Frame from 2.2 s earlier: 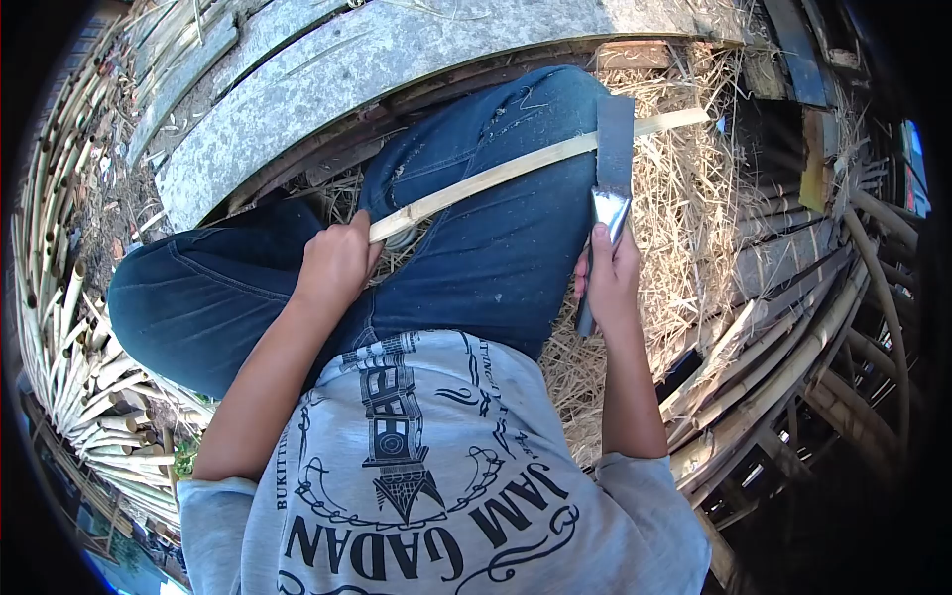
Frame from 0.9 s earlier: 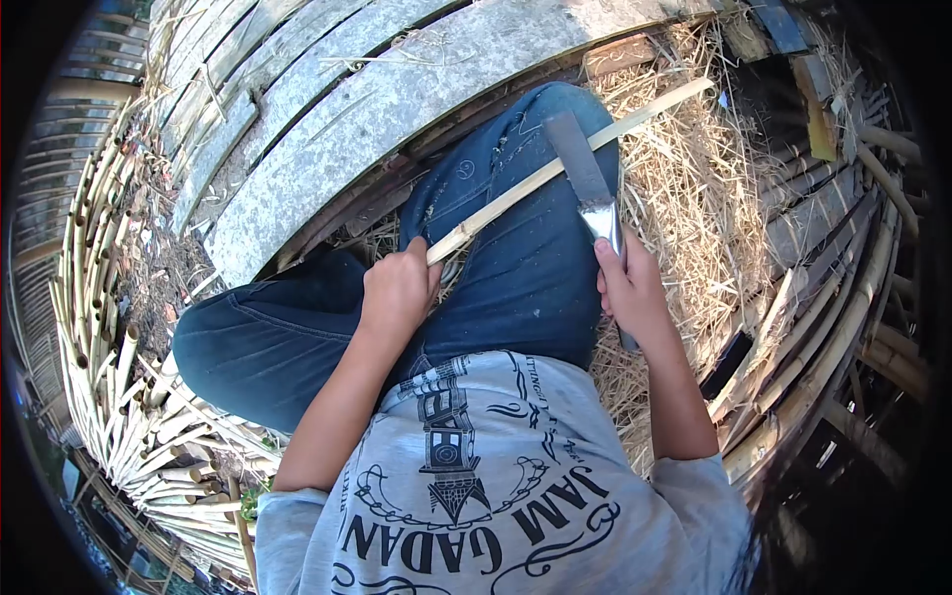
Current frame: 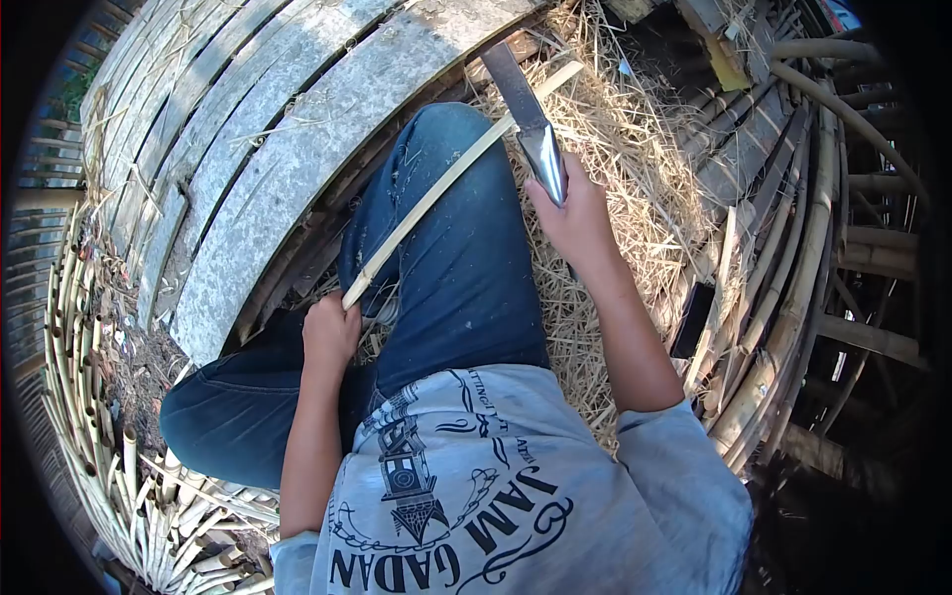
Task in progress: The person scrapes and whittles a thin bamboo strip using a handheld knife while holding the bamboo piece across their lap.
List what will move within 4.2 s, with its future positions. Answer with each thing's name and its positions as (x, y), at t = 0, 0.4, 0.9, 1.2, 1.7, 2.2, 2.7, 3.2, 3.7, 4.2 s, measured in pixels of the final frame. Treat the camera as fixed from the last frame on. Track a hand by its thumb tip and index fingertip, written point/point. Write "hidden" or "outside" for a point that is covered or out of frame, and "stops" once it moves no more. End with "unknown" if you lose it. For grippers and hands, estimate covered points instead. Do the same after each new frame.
thin bamboo strip: (451, 176) (450, 176) (446, 183) (445, 184) (438, 188) (445, 185) (470, 250) (462, 258) stops
metal-handled knife: (537, 140) (529, 154) (530, 173) (555, 155) (481, 220) (491, 190) (485, 199) (479, 196) stops
left hand: (352, 303)/(343, 303) (358, 305)/(353, 310) (352, 308)/(351, 313) (354, 310)/(353, 314) (362, 299)/(344, 321) (367, 303)/(353, 326) (397, 355)/(376, 309) outside/(483, 580) outside/(466, 581) outside
right hand: (530, 183)/(548, 170) (531, 197)/(551, 188) (523, 221)/(543, 205) (545, 196)/(560, 183) (500, 270)/(510, 237) (507, 238)/(514, 214) (480, 244)/(496, 201) (472, 241)/(491, 197) (473, 243)/(494, 199) (473, 236)/(495, 188)

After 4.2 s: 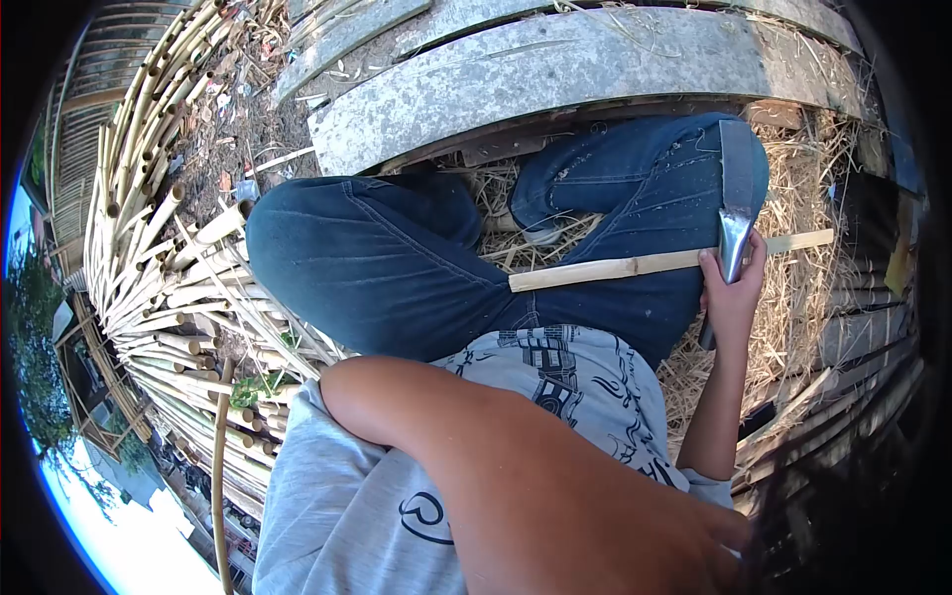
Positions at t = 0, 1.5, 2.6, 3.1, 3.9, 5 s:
thin bamboo strip: (677, 260) (716, 216) (697, 234) (702, 231) (712, 223) (720, 220)
metal-handled knife: (735, 223) (785, 255) (805, 258) (815, 265) (792, 269) (792, 262)
left hand: outside (587, 266)/(569, 256) (573, 260)/(545, 260) (579, 261)/(559, 261) (590, 259)/(568, 261) (608, 258)/(582, 257)
right hand: (706, 251)/(740, 227) (769, 284)/(776, 274) (786, 291)/(793, 280) (796, 304)/(802, 300) (782, 308)/(785, 289) (774, 299)/(783, 272)

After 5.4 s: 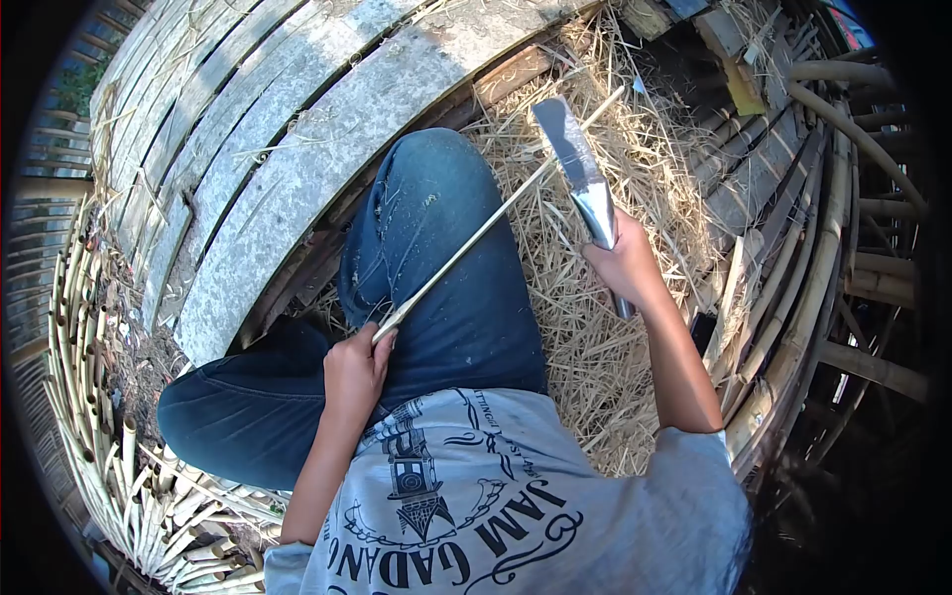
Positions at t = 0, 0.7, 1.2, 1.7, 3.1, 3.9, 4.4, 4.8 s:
thin bamboo strip: (494, 219) (479, 219) (489, 215) (487, 211) (488, 213) (485, 216) (496, 205) (494, 199)
metal-handled knife: (592, 196) (559, 218) (601, 187) (540, 226) (545, 225) (565, 209) (563, 201) (550, 212)
right hand: (586, 252)/(581, 227) (567, 260)/(571, 235) (612, 232)/(608, 203) (551, 267)/(550, 234) (561, 265)/(559, 238) (567, 250)/(572, 219) (564, 248)/(568, 216) (548, 261)/(554, 235)

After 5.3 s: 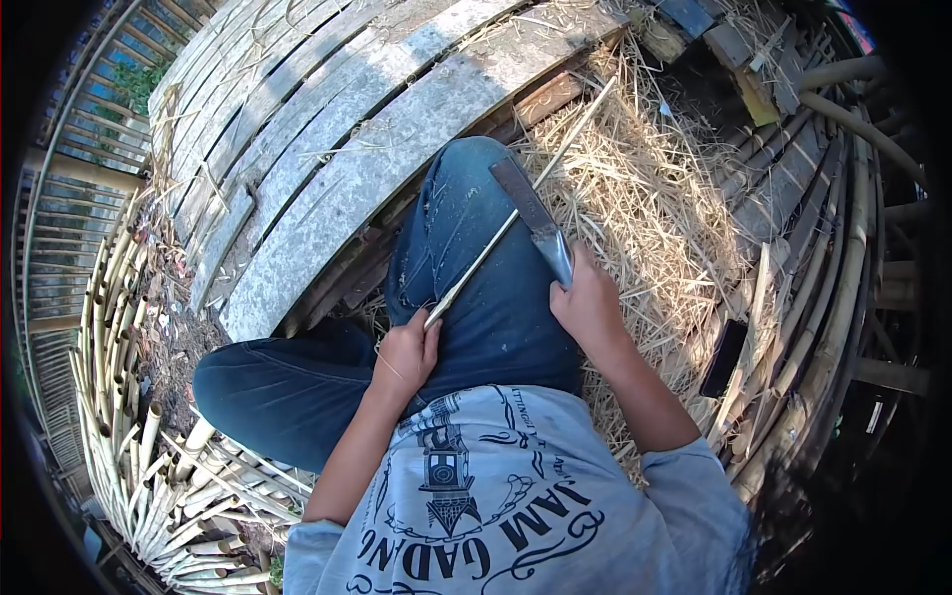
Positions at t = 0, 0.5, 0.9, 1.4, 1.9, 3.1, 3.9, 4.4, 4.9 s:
thin bamboo strip: (522, 208) (523, 204) (525, 204) (526, 201) (526, 204) (521, 201) (518, 212) (494, 177) (491, 176)
metal-handled knife: (549, 241) (591, 193) (572, 202) (574, 208) (518, 281) (545, 238) (518, 257) (485, 251) (545, 203)
left hand: (437, 320)/(429, 323) (434, 324)/(428, 327) (437, 323)/(429, 327) (441, 323)/(432, 326) (443, 320)/(436, 323) (445, 318)/(441, 328) (441, 318)/(435, 327) (456, 285)/(454, 301) (450, 290)/(449, 307)
right hand: (562, 278)/(573, 252) (592, 236)/(597, 210) (575, 253)/(582, 224) (577, 252)/(588, 223) (543, 309)/(546, 281) (565, 281)/(571, 252) (540, 291)/(544, 270) (509, 276)/(507, 248) (561, 224)/(574, 223)

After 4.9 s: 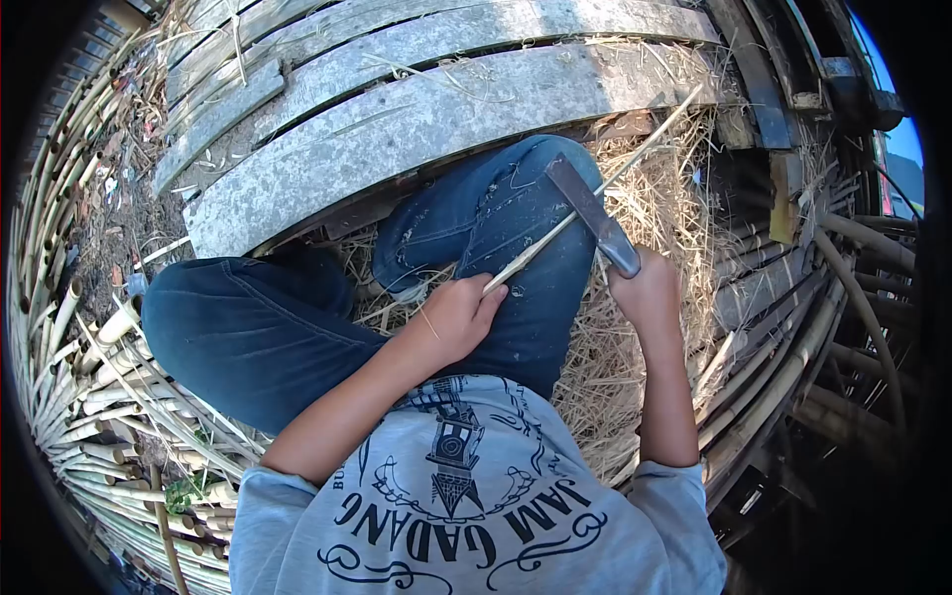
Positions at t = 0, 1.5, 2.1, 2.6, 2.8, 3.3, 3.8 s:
thin bamboo strip: (592, 196) (599, 198) (602, 167) (606, 170) stops
metal-handled knife: (611, 238) (617, 236) (641, 238) (556, 248) (549, 247) (618, 231) (643, 216)
left hand: (503, 288)/(488, 301) (499, 283)/(486, 288) (489, 273)/(465, 271) (491, 266)/(465, 261) (497, 266)/(465, 259) (501, 266)/(468, 263) (496, 269)/(466, 267)
right hand: (619, 265)/(628, 268) (621, 253)/(631, 258) (604, 256)/(609, 264) (550, 269)/(577, 269) (548, 268)/(580, 272) (606, 251)/(646, 248) (633, 237)/(663, 244)

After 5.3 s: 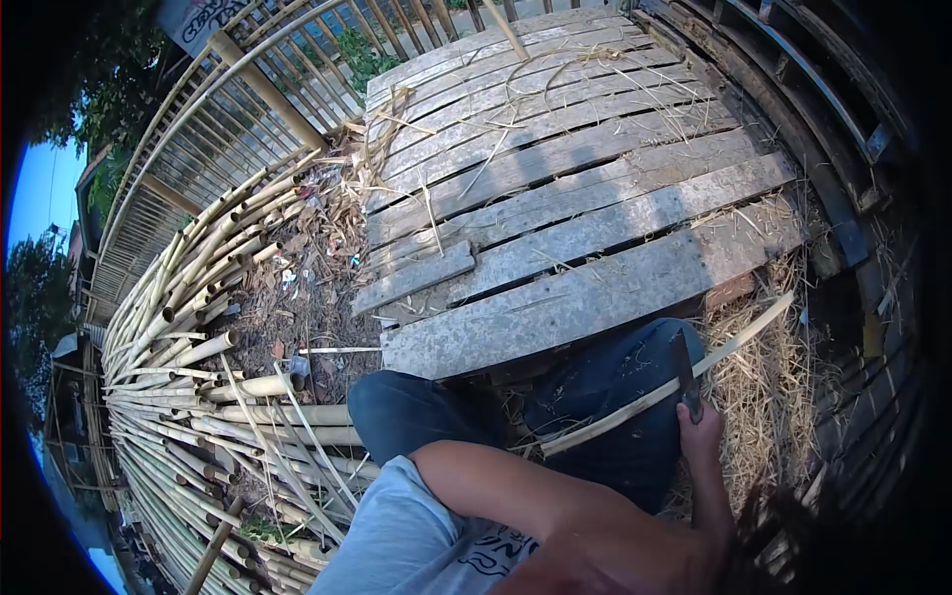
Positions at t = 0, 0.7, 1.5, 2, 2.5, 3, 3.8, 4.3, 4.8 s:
thin bamboo strip: (672, 385) (702, 366) (687, 349) (688, 350) (691, 359) (699, 361) (703, 358) (699, 367) (698, 370)
metal-handled knife: (689, 387) (683, 392) (690, 405) (742, 357) (702, 399) (711, 382) (719, 393) (730, 385) (698, 411)
left hand: outside/(759, 538) (626, 442)/(611, 384) (592, 419)/(583, 410) (583, 428)/(580, 416) (590, 425)/(582, 418) (607, 427)/(583, 424) stops
right hand: (678, 408)/(687, 408) (673, 406)/(686, 413) (687, 425)/(712, 419) (748, 364)/(761, 373) (706, 417)/(730, 413) (702, 397)/(725, 401) (709, 412)/(733, 409) (721, 401)/(742, 406) (694, 426)/(717, 429)

